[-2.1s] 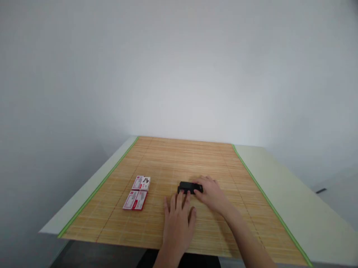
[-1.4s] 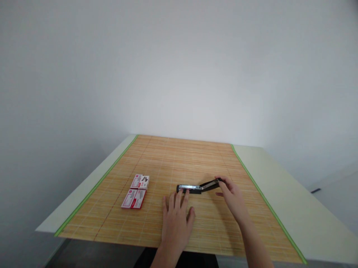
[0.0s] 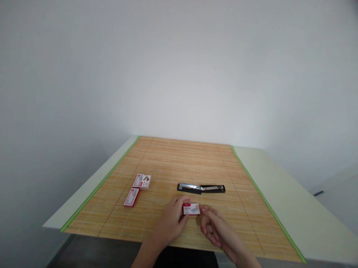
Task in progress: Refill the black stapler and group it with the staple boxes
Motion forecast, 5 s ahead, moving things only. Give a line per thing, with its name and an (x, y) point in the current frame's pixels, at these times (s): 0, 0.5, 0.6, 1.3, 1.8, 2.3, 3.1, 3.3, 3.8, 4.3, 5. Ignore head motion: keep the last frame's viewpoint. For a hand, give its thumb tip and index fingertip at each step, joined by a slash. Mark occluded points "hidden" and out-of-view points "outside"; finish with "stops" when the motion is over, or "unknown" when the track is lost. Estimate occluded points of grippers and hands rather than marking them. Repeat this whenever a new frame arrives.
black stapler: (200, 189) (200, 189) (200, 189) (200, 189) (200, 189) (200, 189) (200, 189) (200, 189) (200, 189) (203, 195) (203, 198)
red and white sliding staple box: (191, 209) (191, 210) (191, 210) (183, 209) (188, 209) (189, 209) (191, 211) stops
strip of silver staples: hidden hidden hidden hidden (193, 205) (198, 208) (196, 210) (195, 210) (194, 211) (189, 196) (187, 198)
left hand: (185, 216)/(191, 202) (184, 220)/(187, 204) (183, 217)/(186, 206) (181, 216)/(184, 206) (181, 216)/(184, 205) (181, 216)/(184, 206) (186, 220)/(189, 207) (185, 220)/(189, 207) (181, 200)/(179, 193) (186, 202)/(186, 194) (187, 205)/(187, 196)
right hand: (201, 207)/(196, 210) (204, 211)/(203, 203) (198, 216)/(196, 201) (187, 209)/(186, 211) (200, 206)/(199, 208) (198, 210)/(196, 208) (202, 219)/(198, 209) (202, 219)/(198, 209) (193, 213)/(189, 210) (193, 199)/(191, 196) (190, 199)/(188, 197)

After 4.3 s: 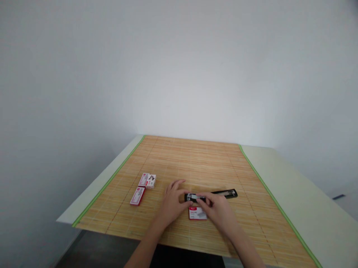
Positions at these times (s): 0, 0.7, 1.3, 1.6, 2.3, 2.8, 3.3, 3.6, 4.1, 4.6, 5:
black stapler: (209, 197) (210, 199) (210, 199) (209, 200) (205, 198) (194, 197) (209, 194) (213, 197) (208, 198) (201, 200) (201, 200)
red and white sliding staple box: (197, 213) (197, 213) (197, 213) (197, 213) (197, 213) (197, 213) (197, 213) (194, 211) (183, 205) (192, 206) (192, 206)
left hand: (191, 203)/(192, 194) (192, 206)/(192, 197) (191, 207)/(192, 196) (191, 206)/(191, 196) (191, 206)/(192, 196) (192, 205)/(191, 196) (194, 208)/(194, 192) (196, 216)/(200, 203) (185, 219)/(185, 197) (194, 220)/(194, 199) (160, 190)/(159, 174)
right hand: (199, 200)/(196, 197) (196, 200)/(194, 198) (201, 201)/(201, 202) (205, 206)/(202, 199) (222, 194)/(219, 187) (192, 202)/(190, 195) (214, 198)/(210, 192) (213, 200)/(213, 197) (207, 213)/(208, 203) (204, 217)/(201, 204) (206, 218)/(206, 196)

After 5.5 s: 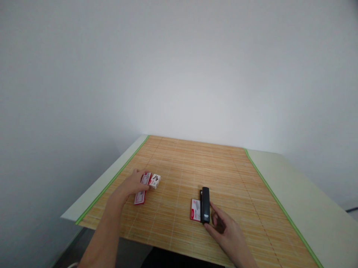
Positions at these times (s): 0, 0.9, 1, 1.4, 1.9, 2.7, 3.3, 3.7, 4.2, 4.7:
red-bordered white staple box: (145, 179) (197, 208) (197, 209) (197, 209) (197, 209) hidden hidden hidden hidden hidden
red-bordered white staple box: (140, 197) (140, 197) (140, 197) (140, 197) (143, 197) (197, 207) stops
small white box with black picture: (155, 181) (155, 181) (155, 181) (155, 181) (155, 181) (155, 181) (155, 180) (189, 187) (197, 191) (197, 191)
left hand: (148, 186)/(149, 172) (204, 228)/(203, 202) (205, 229)/(203, 201) (189, 219)/(187, 188) (144, 206)/(144, 188) (200, 221)/(199, 200) (152, 175)/(151, 176) (188, 183)/(188, 187) (196, 188)/(194, 192) (189, 194)/(192, 191)

